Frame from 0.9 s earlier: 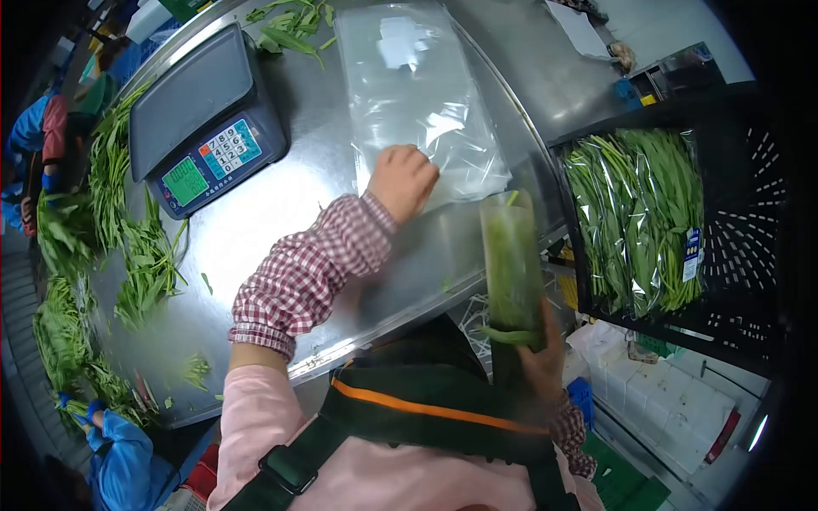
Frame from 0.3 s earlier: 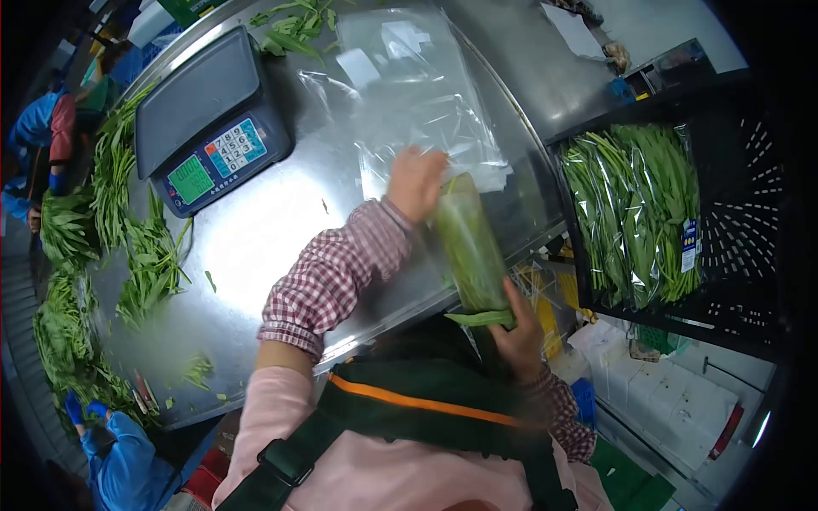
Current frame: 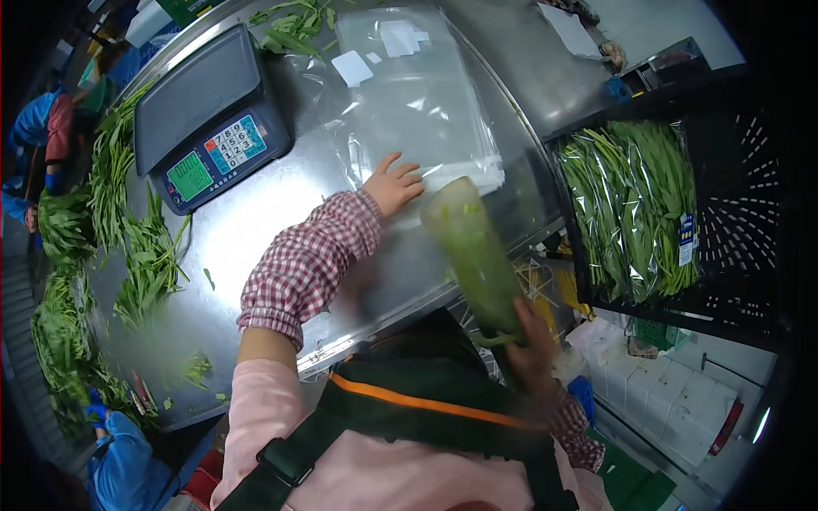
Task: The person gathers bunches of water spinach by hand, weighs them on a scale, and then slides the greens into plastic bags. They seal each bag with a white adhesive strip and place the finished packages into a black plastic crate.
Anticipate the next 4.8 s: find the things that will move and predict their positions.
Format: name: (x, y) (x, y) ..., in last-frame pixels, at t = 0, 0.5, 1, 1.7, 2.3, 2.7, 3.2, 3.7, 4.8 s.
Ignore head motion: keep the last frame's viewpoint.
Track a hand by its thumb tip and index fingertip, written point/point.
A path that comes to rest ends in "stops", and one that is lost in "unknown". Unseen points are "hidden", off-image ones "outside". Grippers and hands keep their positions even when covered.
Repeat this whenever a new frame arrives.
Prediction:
bunch of water spinach: (483, 271) (464, 255) (460, 254) (410, 216) (372, 249) (368, 249) (362, 237) (308, 75) (411, 220)
translucent plastic wrapping sheet: (477, 258) (460, 241) (457, 241) (411, 207) (369, 236) (362, 242) (361, 227) (385, 54) (464, 177)
clear plastic bag: (377, 128) (386, 117) (373, 110) (361, 127) (348, 179) (343, 193) (344, 202) (300, 80) (412, 229)
left hand: (413, 185)/(419, 181) (423, 171)/(426, 152) (409, 176)/(408, 169) (401, 215)/(403, 201) (317, 248)/(300, 228) (321, 276)/(314, 274) (313, 283)/(306, 284) (23, 164)/(56, 142) (351, 345)/(284, 177)
right hand: (509, 333)/(520, 298) (489, 309)/(498, 269) (488, 314)/(496, 269) (420, 221)/(446, 181) (417, 238)/(411, 218) (406, 250)/(412, 251) (427, 256)/(429, 264) unknown

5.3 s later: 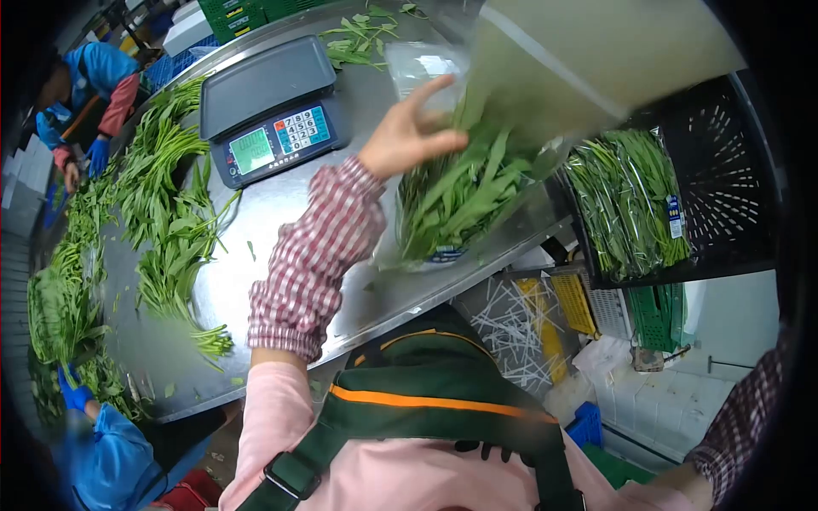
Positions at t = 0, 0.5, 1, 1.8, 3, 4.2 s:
bunch of water spinach: (470, 189) (431, 228) (437, 236) (445, 259) (447, 267) (696, 188)
translucent plastic wrapping sheet: (588, 64) (540, 56) (495, 85) stops
clear plastic bag: (470, 185) (433, 225) (439, 240) (448, 263) (447, 267) (696, 188)
left hand: (463, 146)/(446, 78) (423, 332)/(426, 308) (413, 333)/(409, 335) (431, 351)/(436, 353) (401, 350)/(396, 339) (594, 148)/(590, 139)
right hand: (668, 174)/(658, 154) (567, 137)/(571, 121) (517, 299)/(513, 303) (506, 372)/(504, 368) (519, 291)/(523, 279) (695, 242)/(690, 229)

